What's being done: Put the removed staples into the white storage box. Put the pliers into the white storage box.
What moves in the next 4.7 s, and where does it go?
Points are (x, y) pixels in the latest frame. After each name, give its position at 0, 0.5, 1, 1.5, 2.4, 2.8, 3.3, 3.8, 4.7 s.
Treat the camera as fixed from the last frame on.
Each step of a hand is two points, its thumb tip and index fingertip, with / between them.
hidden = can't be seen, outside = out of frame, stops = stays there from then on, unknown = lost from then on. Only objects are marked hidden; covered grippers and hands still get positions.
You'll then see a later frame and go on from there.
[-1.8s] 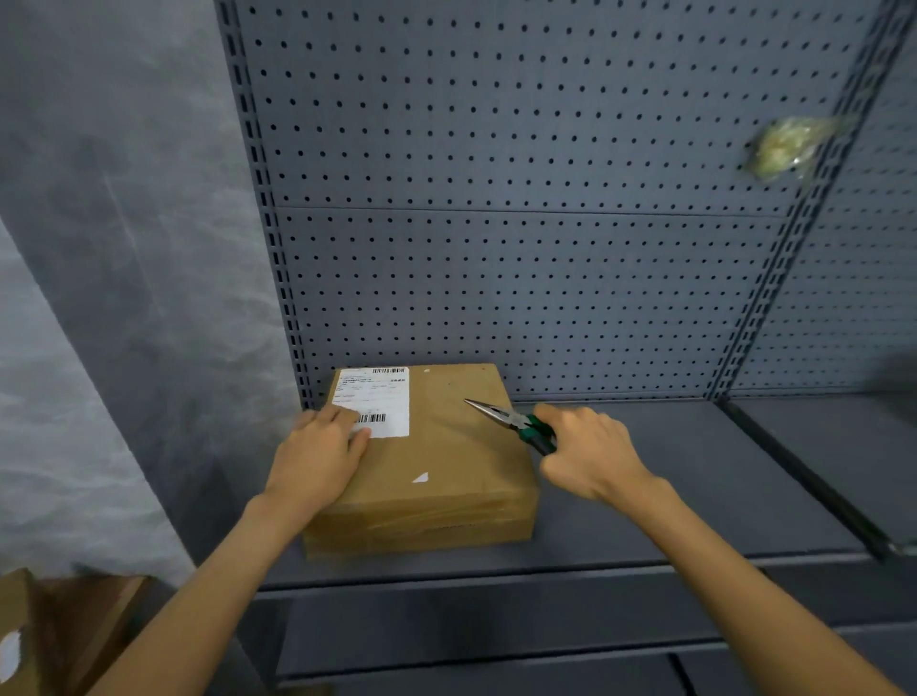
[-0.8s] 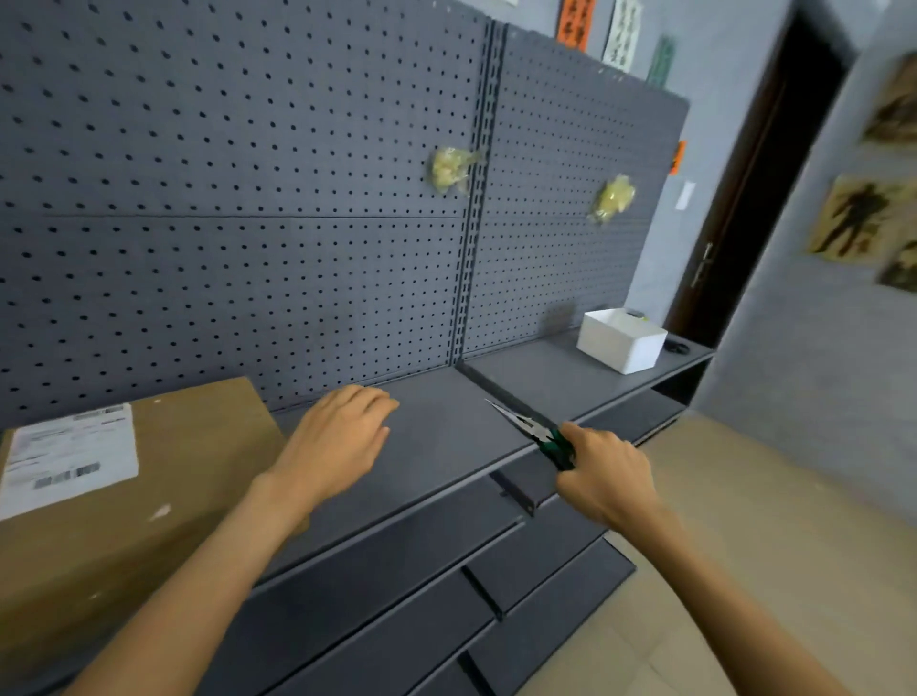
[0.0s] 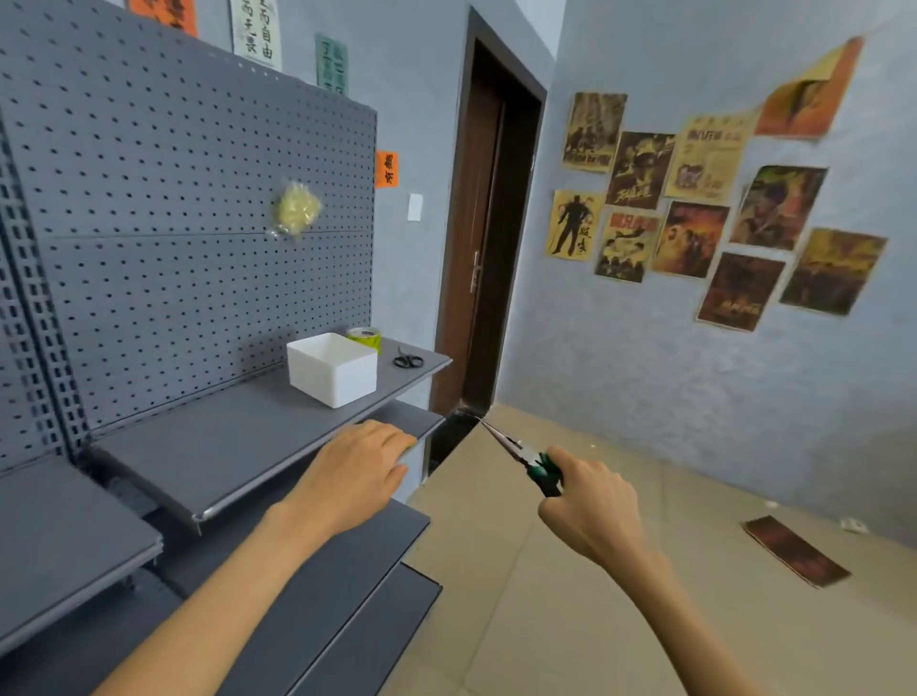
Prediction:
green-handled pliers: (536, 465) (482, 378) (409, 327) (386, 315) (381, 344) (382, 352) (394, 352) stops
left hand: (402, 467)/(410, 442) (389, 396)/(393, 382) (316, 355)/(315, 355) (294, 354)/(293, 349) (294, 356)/(286, 356) (300, 359)/(291, 357) (305, 347)/(296, 347) (367, 318)/(361, 322) (368, 332)/(374, 331)
right hand: (557, 491)/(556, 479) (501, 405)/(502, 397) (422, 354)/(420, 345) (389, 336)/(384, 332) (362, 364)/(379, 356) (361, 370)/(379, 364) (372, 357)/(386, 362) (408, 357)/(409, 351) (419, 348)/(428, 350)

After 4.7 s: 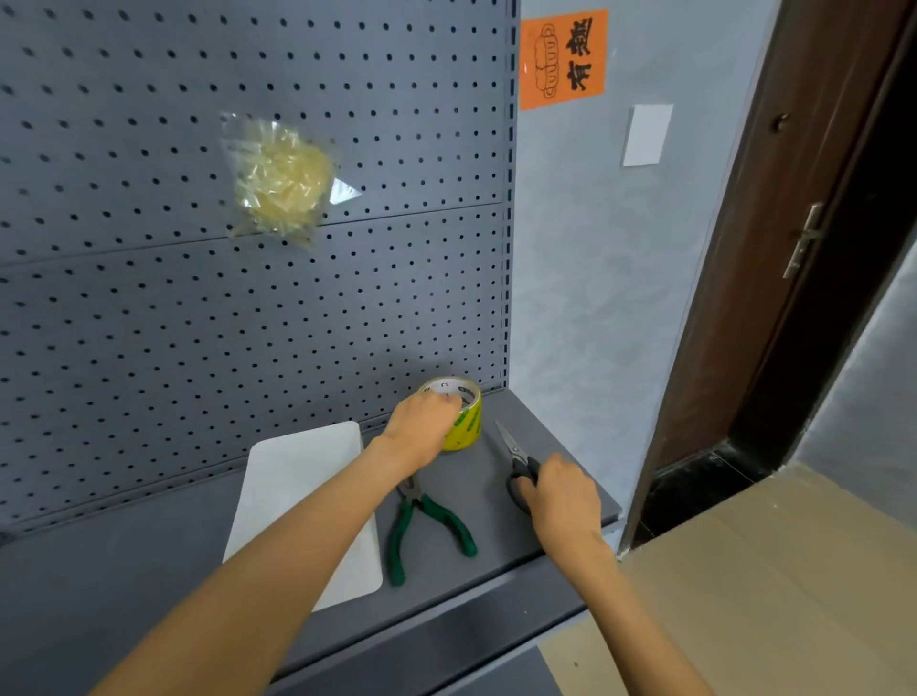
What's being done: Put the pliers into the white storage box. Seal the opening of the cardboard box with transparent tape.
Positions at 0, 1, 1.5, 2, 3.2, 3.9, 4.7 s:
black-handled scissors: (521, 468) outside outside outside outside stops
yellow roll of transparent tape: (454, 413) outside hidden hidden outside outside outside
left hand: (426, 419)/(443, 414) outside unknown
right hand: (527, 473)/(546, 485) outside outside outside outside outside outside

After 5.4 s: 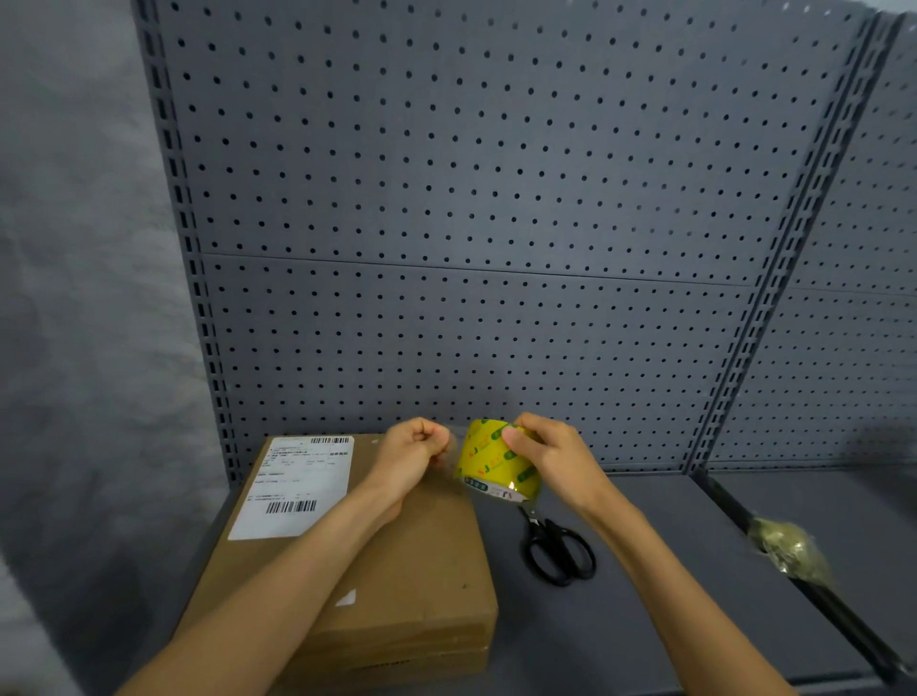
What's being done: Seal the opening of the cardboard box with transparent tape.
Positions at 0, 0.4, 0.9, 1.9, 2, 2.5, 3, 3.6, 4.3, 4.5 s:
yellow roll of transparent tape: (500, 459) (508, 453) (513, 464) (509, 457) (509, 456) (506, 457) (503, 463) (501, 467) (497, 484) (497, 486)
left hand: (443, 434)/(453, 442) (439, 425)/(450, 432) (415, 433)/(425, 434) (412, 430)/(419, 437) (410, 429)/(420, 435) (412, 426)/(416, 435) (418, 430)/(409, 419) (429, 449)/(413, 434) (432, 457)/(431, 432) (445, 459)/(448, 423)
right hand: (501, 429)/(521, 454) (502, 419)/(526, 444) (490, 425)/(523, 436) (478, 423)/(504, 429) (476, 422)/(502, 429) (471, 424)/(501, 428) (471, 431)/(497, 434) (468, 434)/(497, 437) (468, 446)/(500, 450) (466, 445)/(493, 459)

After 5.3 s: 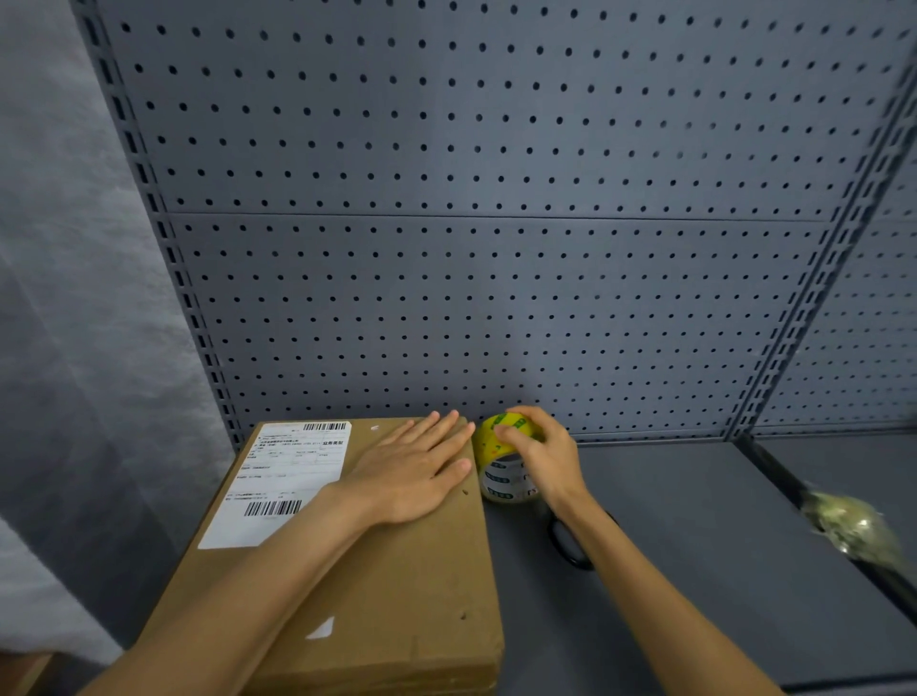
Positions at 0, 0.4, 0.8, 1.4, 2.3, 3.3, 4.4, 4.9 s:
black-handled scissors: (565, 534) (565, 534) (565, 534) (565, 534) (568, 520) (542, 559) (513, 519) (514, 509)
yellow roll of transparent tape: (509, 458) (523, 457) (530, 460) (529, 459) (536, 459) stops
left hand: (471, 456)/(477, 412) (470, 456)/(475, 414) (466, 460)/(475, 420) (487, 409)/(449, 430) (518, 427)/(519, 433) (527, 428)/(528, 433) stops
right hand: (496, 428)/(500, 418) (500, 433)/(493, 409) (496, 434)/(489, 407) (513, 427)/(520, 389) (565, 525)/(598, 537) (536, 549)/(562, 600) (520, 499)/(529, 554) (521, 508)/(529, 550)

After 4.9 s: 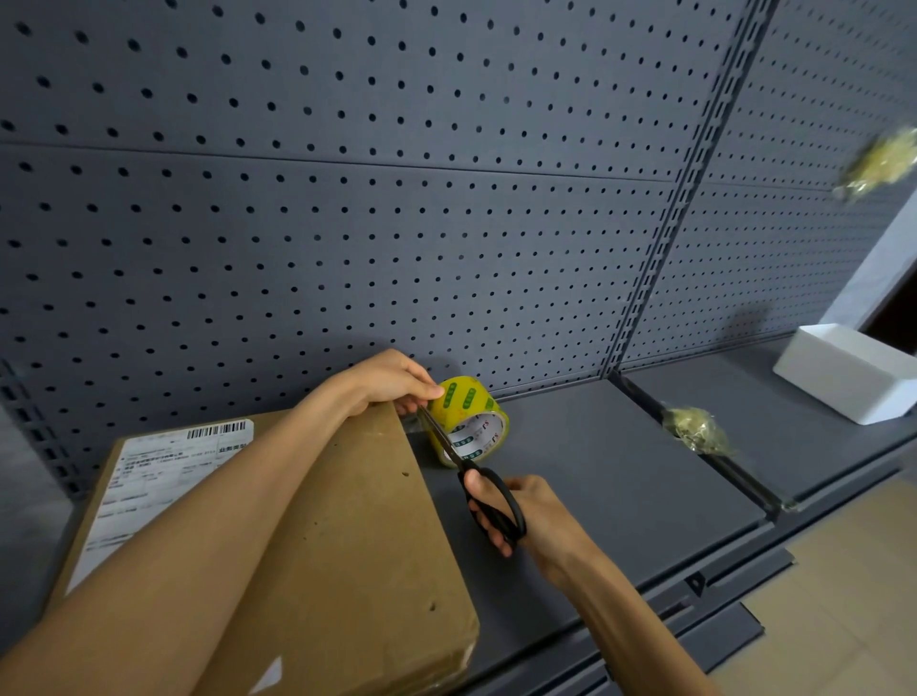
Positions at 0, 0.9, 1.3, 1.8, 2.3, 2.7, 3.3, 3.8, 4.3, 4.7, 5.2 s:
black-handled scissors: (474, 478) (468, 465) (498, 476) (510, 484) (506, 483) (523, 526) stops
yellow roll of transparent tape: (467, 420) (468, 416) (482, 403) (487, 413) stops
left hand: (441, 392)/(440, 393) (447, 391)/(446, 394) (469, 392)/(466, 385) (469, 408)/(471, 395) (450, 393)/(468, 384) (405, 367)/(414, 363) (346, 398)/(346, 388) (340, 400)/(340, 390) (336, 399)/(344, 393) (308, 413)/(337, 384) (320, 422)/(337, 393)
right hand: (460, 474)/(468, 513) (452, 458)/(463, 496) (470, 488)/(504, 510) (492, 502)/(539, 501) (502, 489)/(517, 479) (466, 445)/(493, 474) (404, 386)/(409, 421) (392, 420)/(389, 444) (423, 429)/(421, 405) (343, 443)/(360, 391) (339, 444)/(359, 404)

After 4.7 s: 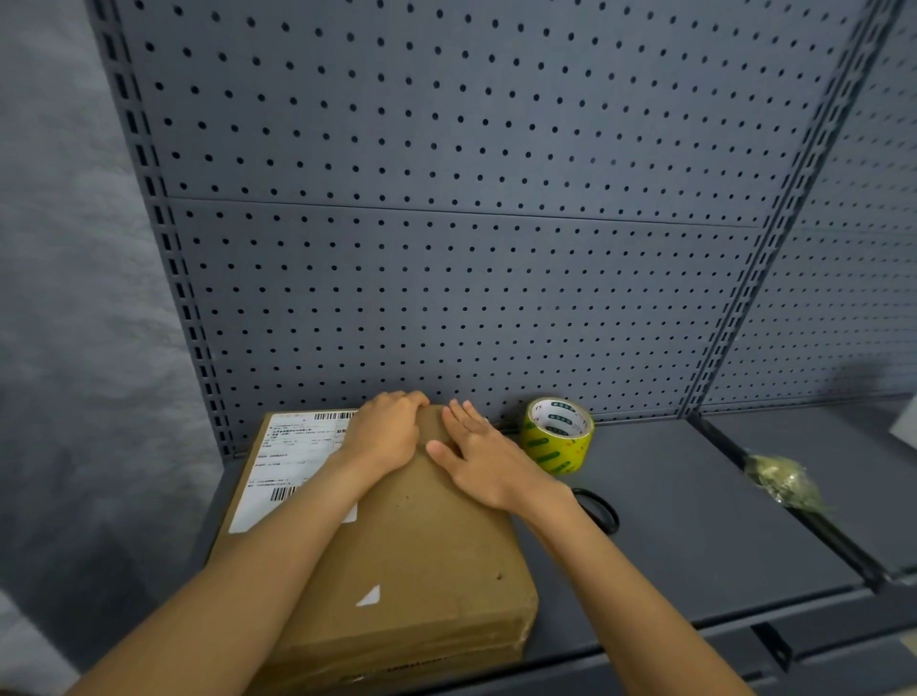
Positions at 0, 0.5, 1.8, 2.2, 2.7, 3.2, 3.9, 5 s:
yellow roll of transparent tape: (556, 435) (556, 435) (556, 435) (556, 435) (556, 435) (556, 435) (546, 442) (504, 405)
left hand: (402, 416)/(426, 395) (410, 425)/(425, 403) (435, 424)/(458, 399) (426, 429)/(448, 403) (425, 425)/(441, 394) (420, 413)/(434, 385) (424, 413)/(437, 392) (480, 410)/(476, 383)
right hand: (430, 441)/(445, 402) (427, 442)/(444, 412) (438, 440)/(452, 465) (436, 444)/(460, 437) (440, 455)/(441, 423) (435, 436)/(451, 421) (530, 414)/(537, 402) (520, 415)/(508, 379)

